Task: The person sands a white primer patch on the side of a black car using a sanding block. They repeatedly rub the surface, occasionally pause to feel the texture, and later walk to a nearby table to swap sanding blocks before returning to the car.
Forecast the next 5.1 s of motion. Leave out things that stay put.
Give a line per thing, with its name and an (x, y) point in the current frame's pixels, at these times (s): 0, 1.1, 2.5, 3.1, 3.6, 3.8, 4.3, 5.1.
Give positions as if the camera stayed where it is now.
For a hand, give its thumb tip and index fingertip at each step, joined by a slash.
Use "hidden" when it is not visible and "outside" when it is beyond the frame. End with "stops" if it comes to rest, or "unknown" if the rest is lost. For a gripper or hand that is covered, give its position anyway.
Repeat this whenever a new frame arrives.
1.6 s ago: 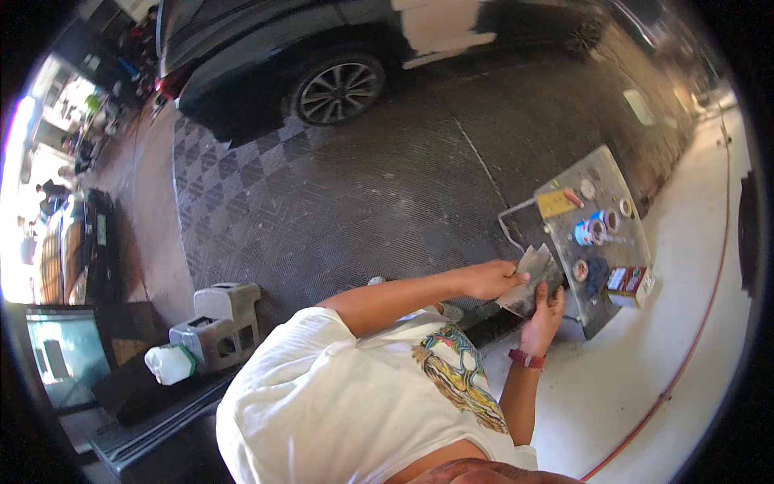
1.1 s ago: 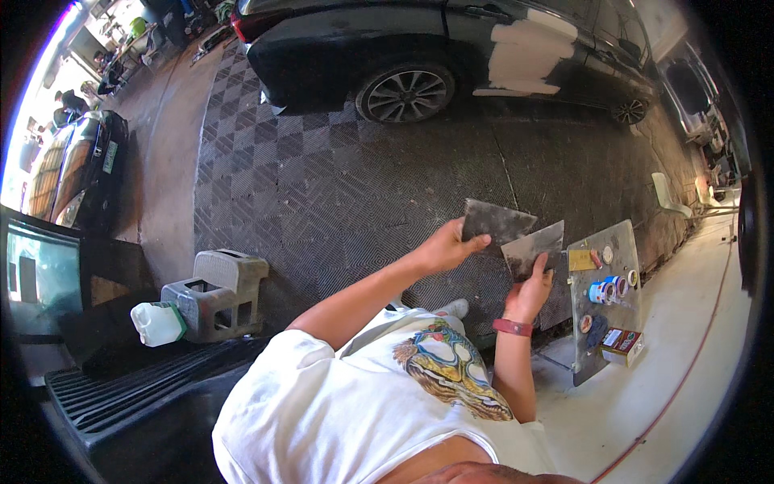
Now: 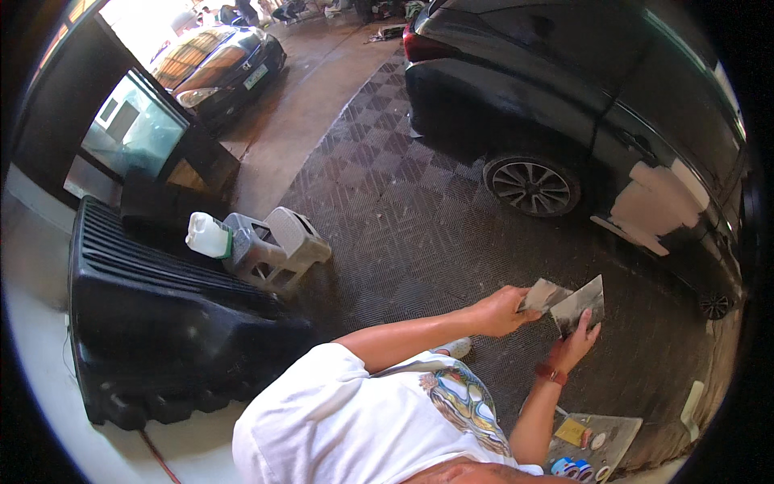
metal putty spreader: (544, 296) (493, 219) (404, 150) (429, 131) (375, 112) (330, 110) (287, 84) (315, 28)
metal putty spreader: (579, 306) (553, 224) (449, 141) (425, 105) (409, 82) (376, 104) (322, 73) (327, 41)
left hand: (541, 315)/(534, 305) (490, 230)/(495, 221) (403, 161)/(407, 154) (426, 126)/(425, 127) (376, 114)/(375, 117) (333, 111)/(331, 115) (288, 86)/(288, 88) (317, 30)/(316, 32)
right hand: (581, 308)/(588, 307) (558, 227)/(551, 223) (454, 138)/(456, 140) (428, 103)/(430, 98) (405, 79)/(408, 81) (378, 96)/(373, 95) (325, 72)/(322, 71) (334, 37)/(336, 38)

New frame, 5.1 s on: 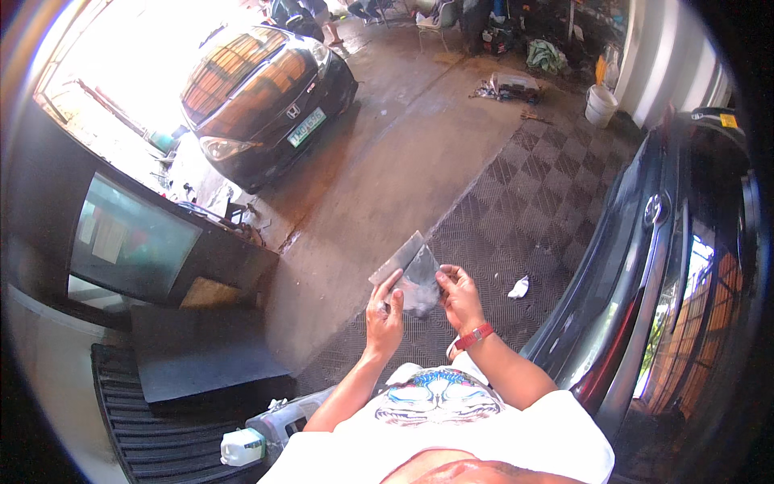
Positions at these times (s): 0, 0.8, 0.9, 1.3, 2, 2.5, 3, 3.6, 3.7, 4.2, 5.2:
metal putty spreader: (397, 261) (458, 114) (448, 102) (450, 73) (436, 27) (425, 24) (404, 11) (394, 1) outside outside outside
metal putty spreader: (420, 280) (485, 101) (465, 101) (458, 57) (457, 37) (435, 18) (418, 16) (401, 1) outside outside outside
left hand: (401, 289)/(397, 274) (459, 120)/(462, 123) (459, 104)/(462, 109) (457, 71)/(456, 76) (439, 29)/(439, 29) (425, 20)/(431, 28) (406, 12)/(406, 12) outside/(399, 3) outside/(393, 2) outside outside
right hand: (440, 274)/(443, 268) (478, 100)/(488, 97) (471, 92)/(478, 89) (456, 55)/(463, 52) (460, 32)/(455, 37) (434, 14)/(437, 16) (421, 12)/(417, 14) outside/(402, 1) outside/(396, 0) outside outside

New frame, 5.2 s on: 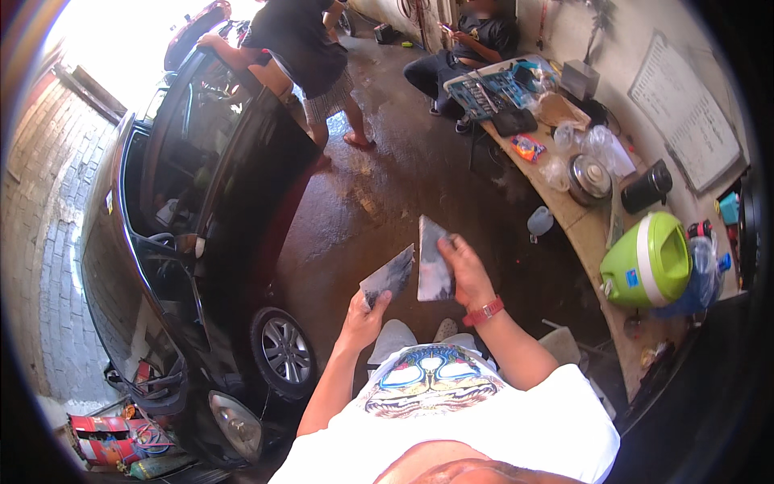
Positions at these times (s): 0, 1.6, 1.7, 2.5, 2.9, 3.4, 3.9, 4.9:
metal putty spreader: (388, 277) (371, 68) (371, 66) (377, 51) (380, 45) (325, 41) (322, 30) (350, 1)
metal putty spreader: (435, 260) (400, 65) (403, 63) (408, 49) (399, 62) (338, 41) (338, 29) outside
left hand: (392, 294)/(392, 287) (383, 70)/(372, 71) (383, 69)/(373, 70) (401, 42)/(399, 50) (377, 46)/(377, 46) (323, 40)/(332, 44) (323, 30)/(321, 32) outside/(355, 2)
right hand: (439, 245)/(434, 246) (400, 53)/(392, 64) (402, 55)/(394, 66) (410, 42)/(407, 48) (406, 55)/(404, 60) (339, 34)/(342, 39) (340, 24)/(337, 31) outside

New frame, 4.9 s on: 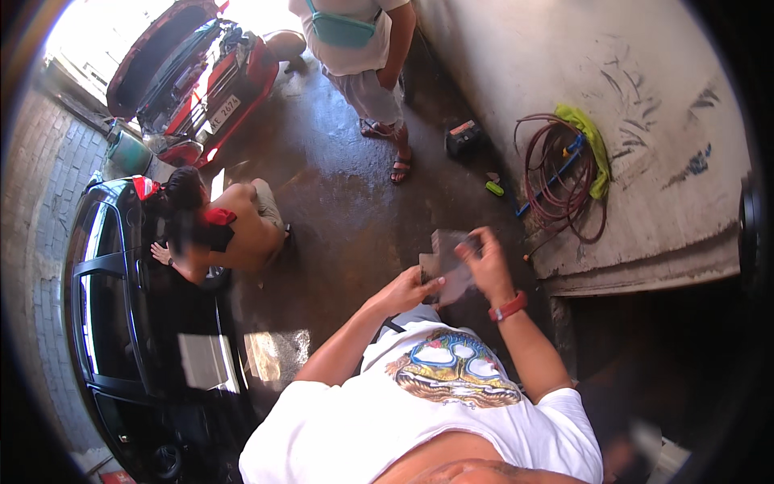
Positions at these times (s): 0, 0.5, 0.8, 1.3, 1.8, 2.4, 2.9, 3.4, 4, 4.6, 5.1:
metal putty spreader: (429, 269) (397, 177) (406, 158) (411, 192) (367, 313) (319, 472) outside outside outside outside hidden
metal putty spreader: (455, 264) (439, 152) (427, 140) (394, 166) (333, 316) (302, 440) outside outside outside outside hidden
left hand: (443, 280)/(442, 282) (402, 178)/(398, 184) (415, 163)/(407, 165) (388, 198)/(393, 190) (360, 327)/(349, 322) (321, 463)/(317, 465) outside outside outside outside unknown
right hand: (459, 247)/(470, 241) (451, 167)/(443, 155) (440, 149)/(428, 144) (409, 149)/(404, 153) (356, 286)/(353, 290) (291, 441)/(289, 433) outside outside outside outside unknown

